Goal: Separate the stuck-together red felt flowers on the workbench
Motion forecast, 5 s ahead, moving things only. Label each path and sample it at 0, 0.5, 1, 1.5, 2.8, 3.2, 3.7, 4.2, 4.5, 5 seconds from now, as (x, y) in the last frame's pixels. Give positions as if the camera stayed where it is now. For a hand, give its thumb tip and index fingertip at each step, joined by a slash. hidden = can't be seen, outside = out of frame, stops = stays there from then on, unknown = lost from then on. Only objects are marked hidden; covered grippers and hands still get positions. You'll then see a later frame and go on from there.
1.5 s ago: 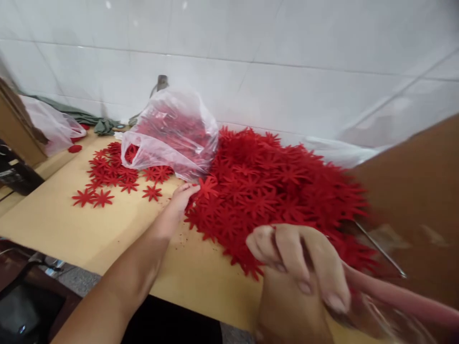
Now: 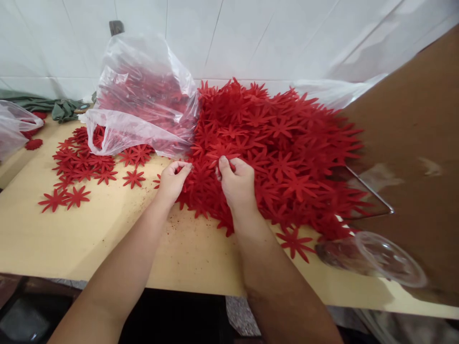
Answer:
stack of red felt flowers: (199, 170) (203, 161) (192, 159) (182, 157) (192, 160) (199, 163) (205, 160) (186, 161) (198, 161) (204, 160)
left hand: (192, 165)/(192, 168) (193, 166)/(195, 161) (189, 160)/(186, 163) (179, 154)/(174, 162) (187, 161)/(184, 167) (195, 163)/(194, 169) (204, 164)/(200, 166) (182, 158)/(182, 162) (197, 163)/(197, 168) (204, 166)/(198, 165)
right hand: (221, 154)/(221, 173) (207, 163)/(208, 168) (182, 189)/(189, 170) (197, 176)/(195, 178) (222, 156)/(223, 153) (197, 168)/(198, 168) (204, 162)/(212, 179) (219, 157)/(226, 159) (198, 167)/(198, 164) (209, 162)/(211, 175)

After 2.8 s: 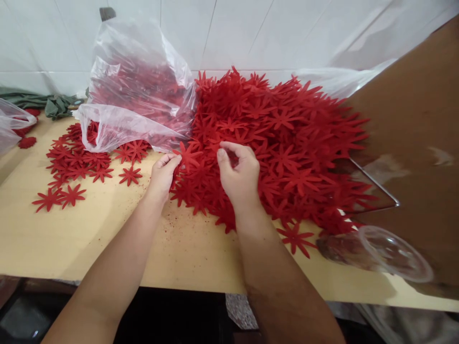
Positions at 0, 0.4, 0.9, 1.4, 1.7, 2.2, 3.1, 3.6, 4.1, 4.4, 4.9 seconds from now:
stack of red felt flowers: (187, 155) (195, 158) (200, 155) (181, 156) (194, 157) (200, 155) (163, 150) (187, 155) (197, 159) (200, 160) (195, 159)
left hand: (182, 157)/(179, 163) (191, 158)/(190, 164) (199, 159)/(195, 161) (177, 154)/(178, 157) (192, 159)/(193, 163) (200, 161)/(194, 160) (163, 152)/(161, 158) (184, 155)/(181, 163) (194, 160)/(188, 167) (197, 162)/(192, 167) (191, 160)/(189, 166)
right hand: (218, 150)/(219, 147) (192, 164)/(194, 163) (199, 157)/(208, 175) (215, 152)/(223, 153) (193, 162)/(194, 160) (205, 156)/(207, 170) (212, 155)/(216, 157) (221, 146)/(238, 170) (201, 158)/(217, 175) (204, 157)/(212, 175) (219, 150)/(228, 140)

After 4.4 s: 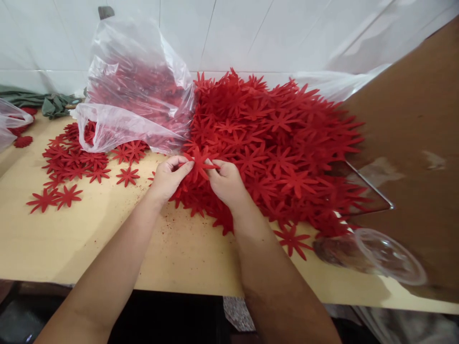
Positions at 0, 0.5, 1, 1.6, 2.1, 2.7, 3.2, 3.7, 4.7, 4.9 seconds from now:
stack of red felt flowers: (199, 161) (194, 160) (200, 157) (195, 158) (202, 167) (186, 149) (179, 167) (192, 161) (202, 170) (201, 171)
left hand: (195, 163)/(191, 169) (189, 162)/(187, 168) (197, 162)/(194, 168) (195, 165)/(195, 167) (201, 167)/(200, 168) (183, 153)/(182, 161) (158, 146)/(189, 153) (177, 147)/(194, 150) (206, 169)/(203, 165) (206, 171)/(204, 165)
right hand: (202, 159)/(210, 177) (217, 152)/(227, 142) (206, 157)/(210, 173) (198, 163)/(204, 146) (218, 147)/(226, 173) (219, 149)/(223, 165) (175, 179)/(178, 173) (192, 171)/(190, 166) (376, 234)/(400, 243) (364, 234)/(387, 245)

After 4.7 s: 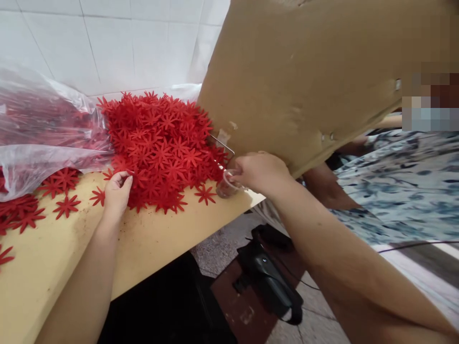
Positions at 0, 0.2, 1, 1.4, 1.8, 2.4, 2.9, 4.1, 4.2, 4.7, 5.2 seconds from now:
stack of red felt flowers: (132, 179) (132, 180) (133, 179) (141, 182) (138, 178) (135, 176) (134, 181) (130, 172) (130, 172) (123, 174) (123, 172)
left hand: (134, 177)/(132, 174) (135, 178)/(132, 175) (133, 180)/(133, 177) (138, 183)/(138, 181) (134, 179)/(135, 176) (137, 182)/(135, 178) (132, 178)/(129, 175) (135, 174)/(131, 174) (133, 174)/(131, 176) (123, 174)/(124, 182) (121, 171)/(122, 176)
right hand: (231, 176)/(238, 177) (229, 179)/(235, 180) (228, 181)/(234, 185) (144, 187)/(144, 178) (140, 175)/(146, 183) (137, 176)/(137, 172) (134, 153)/(141, 162) (128, 166)/(145, 178) (126, 168)/(140, 180) (126, 179)/(132, 179) (139, 165)/(146, 169)

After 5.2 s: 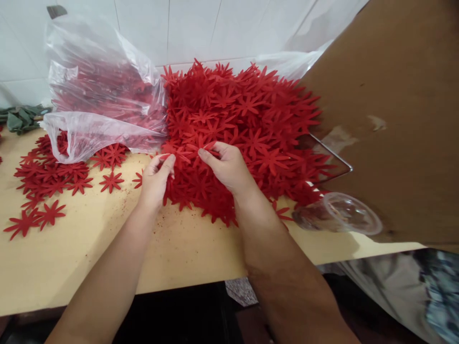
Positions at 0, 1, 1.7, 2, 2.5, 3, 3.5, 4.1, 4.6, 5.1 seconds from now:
stack of red felt flowers: (174, 156) (183, 167) (175, 162) (177, 161) (184, 152) (179, 155) (183, 153) (179, 154) (180, 161) (183, 151)
left hand: (173, 155)/(172, 161) (182, 170)/(180, 153) (173, 165)/(169, 157) (174, 165)/(171, 157) (184, 160)/(182, 160) (176, 162)/(178, 163) (189, 163)/(183, 160) (179, 160)/(179, 163) (182, 161)/(179, 167) (185, 161)/(183, 160)
right hand: (197, 151)/(202, 158) (203, 145)/(216, 125) (171, 171)/(172, 168) (174, 168)/(173, 166) (188, 151)/(197, 168) (182, 159)/(181, 158) (183, 155)/(192, 171) (184, 155)/(186, 152) (193, 147)/(195, 152) (181, 158)/(178, 165)

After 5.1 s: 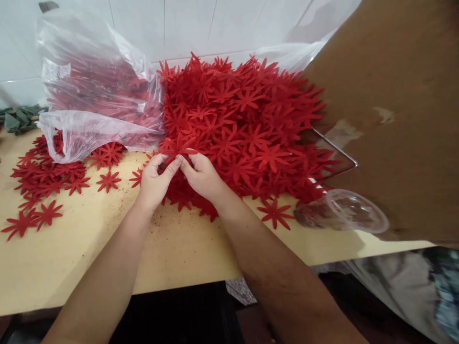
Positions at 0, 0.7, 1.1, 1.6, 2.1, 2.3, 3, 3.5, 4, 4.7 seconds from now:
stack of red felt flowers: (179, 149) (163, 151) (166, 151) (182, 167) (171, 166) (174, 156) (182, 150) (168, 154) (162, 158) (149, 142)
left hand: (181, 160)/(179, 158) (161, 153)/(160, 155) (162, 155)/(163, 157) (189, 169)/(189, 170) (177, 163)/(179, 163) (173, 161)/(174, 161) (183, 162)/(180, 151) (160, 151)/(163, 156) (163, 157)/(163, 146) (146, 148)/(151, 153)
right hand: (176, 156)/(174, 164) (194, 145)/(193, 146) (209, 134)/(209, 158) (191, 143)/(190, 159) (213, 134)/(213, 121) (183, 151)/(179, 154) (185, 147)/(195, 167) (169, 165)/(179, 175) (186, 147)/(202, 165) (172, 163)/(182, 169)

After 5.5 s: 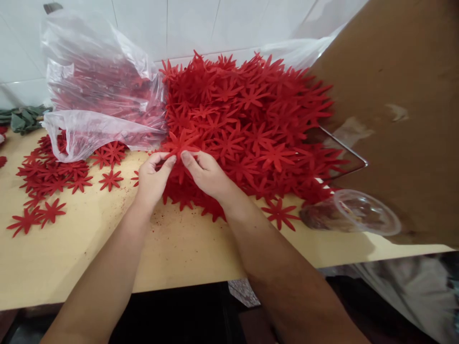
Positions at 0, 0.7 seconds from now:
left hand: (176, 157)/(177, 157) (169, 154)/(172, 150)
right hand: (179, 153)/(180, 168) (193, 141)/(199, 164)

